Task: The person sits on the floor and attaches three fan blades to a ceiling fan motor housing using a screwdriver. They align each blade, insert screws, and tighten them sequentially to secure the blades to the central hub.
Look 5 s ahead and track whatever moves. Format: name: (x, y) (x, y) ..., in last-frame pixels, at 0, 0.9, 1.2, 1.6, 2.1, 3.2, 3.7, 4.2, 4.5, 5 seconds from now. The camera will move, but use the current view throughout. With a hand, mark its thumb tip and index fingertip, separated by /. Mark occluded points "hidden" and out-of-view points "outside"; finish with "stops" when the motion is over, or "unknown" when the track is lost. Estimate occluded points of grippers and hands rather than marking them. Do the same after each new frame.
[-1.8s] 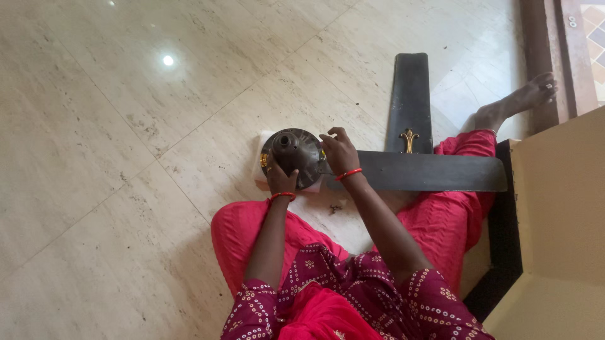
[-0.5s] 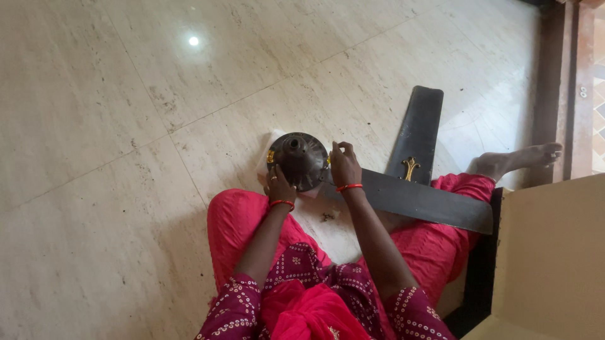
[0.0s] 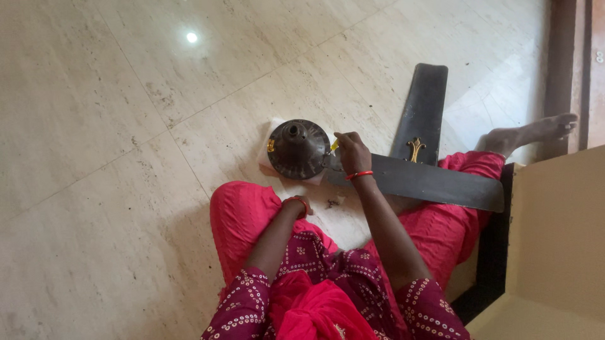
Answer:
left hand: (313, 204)/(307, 201) (332, 164)/(324, 152) (327, 156)/(322, 151) (325, 153)/(326, 147) (334, 146)/(330, 138) (337, 150)/(332, 142) (331, 148)/(331, 136) (332, 143)/(333, 135) (327, 145)/(328, 141) (323, 156)/(325, 143)
right hand: (338, 141)/(334, 135) (321, 136)/(336, 151) (316, 140)/(334, 160) (328, 149)/(324, 144) (328, 132)/(340, 140) (330, 137)/(344, 140) (338, 138)/(337, 136) (338, 141)/(341, 140) (330, 145)/(335, 141) (331, 152)/(338, 148)

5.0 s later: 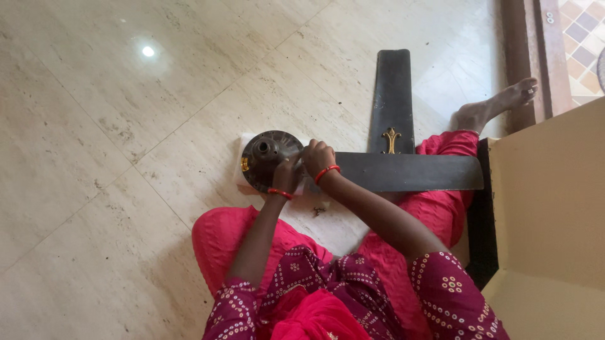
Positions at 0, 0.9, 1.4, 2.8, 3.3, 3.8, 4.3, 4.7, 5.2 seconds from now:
yellow-handled screwdriver: hidden hidden hidden hidden hidden hidden (336, 167) (367, 206) (358, 207)
dark round fan motor housing: (272, 161) (275, 161) (279, 160) (272, 149) stops
left hand: (303, 166)/(303, 152) (287, 175)/(291, 170) (284, 177)/(287, 174) (285, 176)/(288, 172) (297, 178)/(297, 173) (295, 175)/(297, 172) (296, 198)/(298, 191) (303, 199)/(304, 191) (302, 198)/(301, 196)
right hand: (310, 159)/(317, 154) (309, 159)/(312, 155) (312, 156)/(313, 158) (312, 146)/(313, 149) (308, 161)/(311, 165) (308, 155)/(308, 153) (337, 170)/(350, 169) (359, 209)/(363, 215) (350, 208)/(361, 211)

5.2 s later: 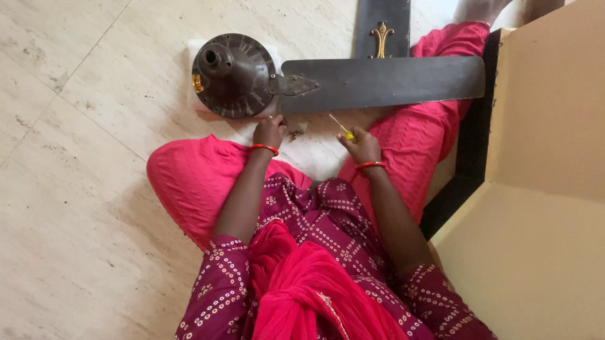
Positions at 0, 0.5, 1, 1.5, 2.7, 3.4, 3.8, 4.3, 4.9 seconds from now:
yellow-handled screwdriver: (348, 134) (348, 132) (312, 119) (392, 110) (378, 128) (380, 122) (387, 113) (384, 113) (386, 105)
dark round fan motor housing: (234, 76) (234, 76) (234, 76) (234, 76) (249, 68) (245, 74) stops
dark fan blade with dark bracket: (383, 82) (383, 82) (383, 82) (383, 82) (383, 82) (394, 91) (401, 82) (397, 85) (394, 78)
left hand: (285, 126)/(284, 123) (292, 128)/(289, 126) (298, 116)/(299, 123) (293, 106)/(296, 108) (232, 92)/(214, 90) (215, 92)/(205, 87) (219, 102)/(211, 94) stops
right hand: (339, 136)/(351, 138) (338, 136)/(351, 137) (303, 126)/(305, 118) (381, 106)/(383, 103) (370, 127)/(370, 122) (372, 109)/(372, 121) (374, 104)/(376, 112) (372, 105)/(374, 114) (376, 96)/(377, 106)

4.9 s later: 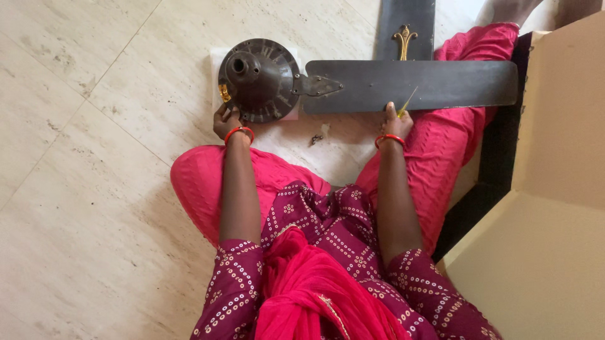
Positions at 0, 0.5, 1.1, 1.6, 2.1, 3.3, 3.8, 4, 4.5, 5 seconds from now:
yellow-handled screwdriver: (402, 110) (384, 111) (387, 108) (344, 124) (302, 81) (288, 88) (288, 92) (285, 94) (288, 91) (305, 75)
left hand: (235, 107)/(227, 102) (234, 108)/(225, 102) (234, 108)/(224, 103) (234, 107)/(223, 102) (238, 107)/(219, 106) (238, 108)/(220, 103) (238, 111)/(220, 103) (248, 109)/(217, 88) (270, 101)/(224, 84) (273, 103)/(226, 86)
right hand: (391, 102)/(392, 112) (372, 104)/(375, 115) (374, 103)/(377, 112) (337, 130)/(334, 124) (301, 90)/(298, 83) (292, 91)/(289, 86) (298, 92)/(288, 89) (295, 94)/(288, 91) (294, 92)/(295, 88) (302, 81)/(313, 69)

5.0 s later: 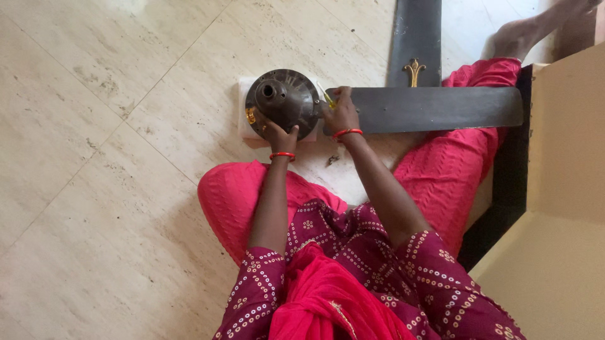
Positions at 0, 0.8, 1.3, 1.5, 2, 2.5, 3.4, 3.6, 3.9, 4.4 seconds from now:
yellow-handled screwdriver: (329, 101) (332, 113) (330, 114) (328, 113) (321, 107) (318, 104) (319, 108) (319, 108) (319, 110) (326, 106)
left hand: (297, 126)/(255, 109) (297, 125)/(256, 106) (297, 124)/(257, 105) (298, 124)/(258, 105) (296, 125)/(257, 106) (294, 124)/(256, 106) (320, 115)/(307, 106) (319, 112)/(312, 105) (314, 113)/(312, 103) (322, 116)/(318, 101)
right hand: (326, 106)/(336, 96) (339, 114)/(336, 112) (337, 112)/(334, 114) (335, 113)/(333, 114) (327, 107)/(315, 100) (321, 107)/(312, 87) (302, 105)/(329, 115) (311, 99)/(325, 103) (321, 111)/(315, 103) (321, 111)/(328, 104)

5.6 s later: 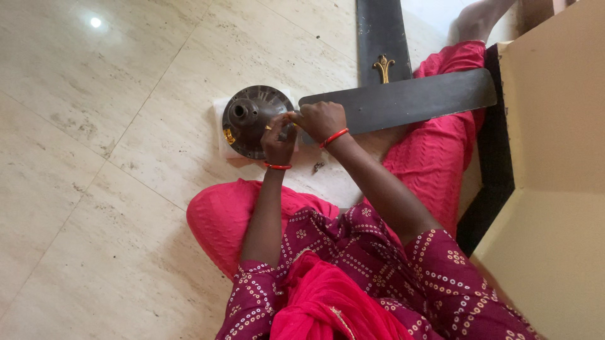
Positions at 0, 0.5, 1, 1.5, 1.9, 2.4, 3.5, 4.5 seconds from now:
yellow-handled screwdriver: (294, 116) (292, 117) (291, 118) hidden hidden hidden (325, 144) (354, 154)
dark round fan motor housing: (258, 122) (258, 122) (258, 122) (258, 122) (258, 122) (253, 122) (249, 128) (246, 136)
dark fan blade with dark bracket: (398, 102) (398, 102) (398, 102) (398, 102) (398, 102) (398, 102) (398, 102) (388, 115)
left hand: (295, 123)/(290, 115) (290, 121)/(291, 112) (299, 126)/(291, 119) (295, 123)/(278, 102) (291, 123)/(279, 100) (226, 134)/(215, 131) (246, 142)/(225, 140) (220, 133)/(219, 122)
right hand: (285, 115)/(309, 122) (293, 124)/(286, 124) (286, 117)/(302, 115) (296, 127)/(287, 121) (292, 123)/(292, 118) (293, 127)/(297, 129) (325, 150)/(330, 145) (345, 159)/(352, 140)

